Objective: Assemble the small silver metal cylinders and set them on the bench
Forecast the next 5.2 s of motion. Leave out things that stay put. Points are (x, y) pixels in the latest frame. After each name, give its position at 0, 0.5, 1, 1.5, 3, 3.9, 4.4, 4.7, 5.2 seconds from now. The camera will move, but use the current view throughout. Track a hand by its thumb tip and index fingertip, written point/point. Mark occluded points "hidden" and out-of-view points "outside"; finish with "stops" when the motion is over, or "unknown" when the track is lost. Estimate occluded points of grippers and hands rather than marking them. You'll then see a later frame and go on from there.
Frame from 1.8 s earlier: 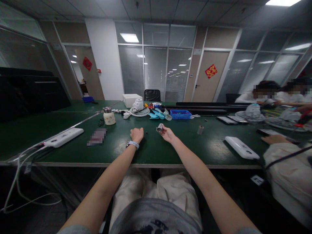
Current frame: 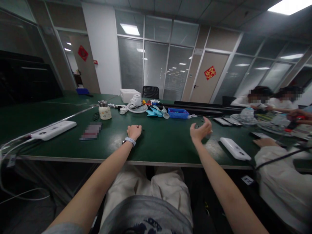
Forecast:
small silver metal cylinder: (199, 128) (209, 133) stops
small silver metal cylinder: (197, 129) (197, 129) (197, 129) (197, 129) (168, 124) (153, 127) (155, 128) (158, 126) (159, 126)
tiny dark metal screw: (144, 130) (143, 128) (197, 121) (210, 128) hidden hidden hidden hidden hidden
tiny dark metal screw: hidden hidden hidden hidden hidden (146, 121) (145, 127) (143, 130) (143, 130)
left hand: (140, 125)/(141, 129) (139, 125)/(140, 129) (140, 125)/(140, 129) (140, 126)/(140, 129) (148, 124)/(147, 125) (146, 122)/(145, 123) (144, 127)/(142, 128) (139, 125)/(139, 129) (138, 126)/(139, 128)
right hand: (193, 124)/(200, 118) (141, 129)/(143, 129) (196, 122)/(197, 122) (209, 128)/(211, 128) (163, 126)/(166, 122) (148, 130)/(151, 125) (151, 130)/(154, 125) (157, 124)/(156, 125) (161, 123)/(159, 123)

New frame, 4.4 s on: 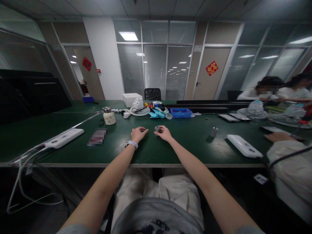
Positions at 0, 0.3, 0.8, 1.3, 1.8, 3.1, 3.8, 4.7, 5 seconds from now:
small silver metal cylinder: (157, 130) (160, 128) (162, 128) (163, 130) (163, 129) (164, 130) (180, 123) (202, 129) (202, 129)
left hand: (147, 130)/(145, 131) (142, 129)/(142, 132) (141, 129)/(142, 131) (141, 130)/(144, 131) (142, 131)/(145, 133) (142, 131)/(145, 133) (142, 131)/(146, 133) (142, 131)/(145, 133) (140, 130)/(143, 132)
right hand: (154, 133)/(157, 127) (159, 127)/(159, 127) (164, 125)/(161, 125) (165, 125)/(161, 126) (164, 125)/(160, 127) (166, 126)/(161, 126) (177, 122)/(181, 120) (186, 122)/(190, 117) (148, 133)/(150, 130)

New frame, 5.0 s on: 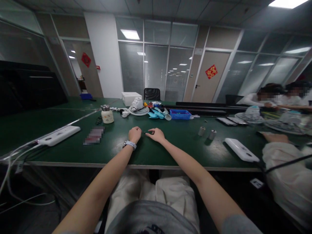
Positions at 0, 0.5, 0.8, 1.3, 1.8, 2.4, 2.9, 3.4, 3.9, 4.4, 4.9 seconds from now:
small silver metal cylinder: (213, 135) (213, 135) (213, 134) (213, 134) (214, 134) (155, 130) (153, 131) (156, 129) (162, 129) stops
tiny dark metal screw: (145, 133) (161, 127) hidden hidden hidden hidden hidden hidden hidden hidden hidden
left hand: (138, 130)/(142, 132) (139, 131)/(142, 132) (139, 131)/(142, 133) (139, 131)/(142, 133) (140, 131)/(143, 133) (145, 128)/(147, 127) (151, 128)/(150, 127) (144, 128)/(142, 129) (144, 132)/(143, 132) stops
right hand: (146, 133)/(149, 131) (163, 127)/(163, 128) (202, 123)/(202, 124) (205, 127)/(208, 126) (210, 133)/(216, 132) (151, 132)/(154, 128) (147, 134)/(149, 130) (155, 127)/(155, 128) (164, 126)/(160, 126) stops

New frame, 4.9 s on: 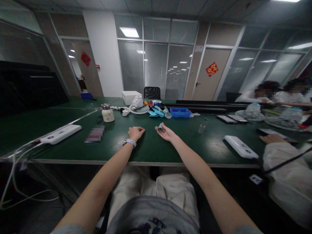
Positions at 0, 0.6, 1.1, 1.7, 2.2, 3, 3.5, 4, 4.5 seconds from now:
small silver metal cylinder: (161, 128) (162, 128) (162, 127) (163, 128) (163, 128) (161, 127) (160, 126) (160, 127) (168, 122)
right hand: (162, 124)/(160, 125) (163, 125)/(159, 125) (163, 124)/(159, 125) (165, 125)/(160, 125) (165, 125)/(160, 125) (163, 123)/(160, 125) (160, 124)/(162, 124) (155, 130)/(160, 127) (163, 122)/(167, 121)

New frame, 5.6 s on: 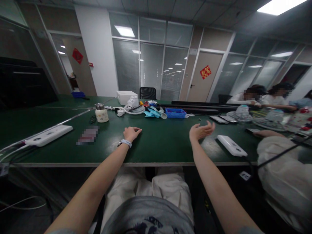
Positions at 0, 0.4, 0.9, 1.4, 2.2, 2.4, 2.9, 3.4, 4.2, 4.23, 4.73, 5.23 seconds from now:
small silver metal cylinder: (193, 130) (204, 133) stops
small silver metal cylinder: (196, 129) (196, 129) (196, 129) (196, 129) (196, 129) (196, 129) hidden hidden (149, 130) (149, 130) (151, 129) (156, 128)
tiny dark metal screw: hidden (140, 131) (154, 122) hidden hidden hidden hidden hidden hidden hidden hidden hidden
tiny dark metal screw: hidden hidden hidden hidden hidden hidden hidden hidden hidden hidden (144, 123) (142, 130)
left hand: (141, 129)/(139, 129) (134, 124)/(133, 126) (135, 125)/(134, 127) (135, 126)/(134, 127) (136, 126)/(134, 127) (136, 126)/(135, 128) (136, 127)/(135, 128) (136, 127)/(136, 128) (147, 126)/(147, 126) (147, 126)/(147, 126) (144, 124)/(144, 125) (142, 128)/(141, 130)
right hand: (199, 125)/(207, 122) (142, 131)/(146, 128) (155, 122)/(154, 122) (207, 128)/(208, 129) (206, 129)/(206, 129) (206, 130)/(206, 129) (191, 128)/(194, 120) (192, 128)/(199, 121) (145, 133)/(148, 121) (145, 133)/(149, 122) (146, 133)/(150, 129) (154, 127)/(155, 126)

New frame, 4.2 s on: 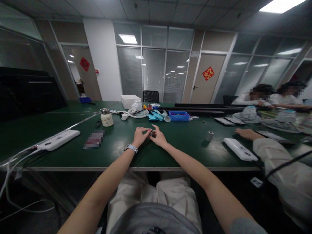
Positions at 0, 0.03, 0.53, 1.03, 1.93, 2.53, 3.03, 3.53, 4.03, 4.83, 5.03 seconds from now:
small silver metal cylinder: (153, 133) (153, 134) (155, 133) (160, 132) (163, 131) (165, 131) (165, 130) (166, 130) (164, 130) stops
tiny dark metal screw: hidden hidden (148, 127) (146, 134) stops
left hand: (150, 130)/(151, 130) (151, 130)/(151, 130) (148, 128)/(148, 128) (146, 132)/(145, 133) (142, 131)/(143, 135) (143, 132)/(144, 135) stops
right hand: (149, 137)/(152, 125) (149, 137)/(152, 125) (150, 137)/(154, 133) (158, 130)/(159, 130) unknown

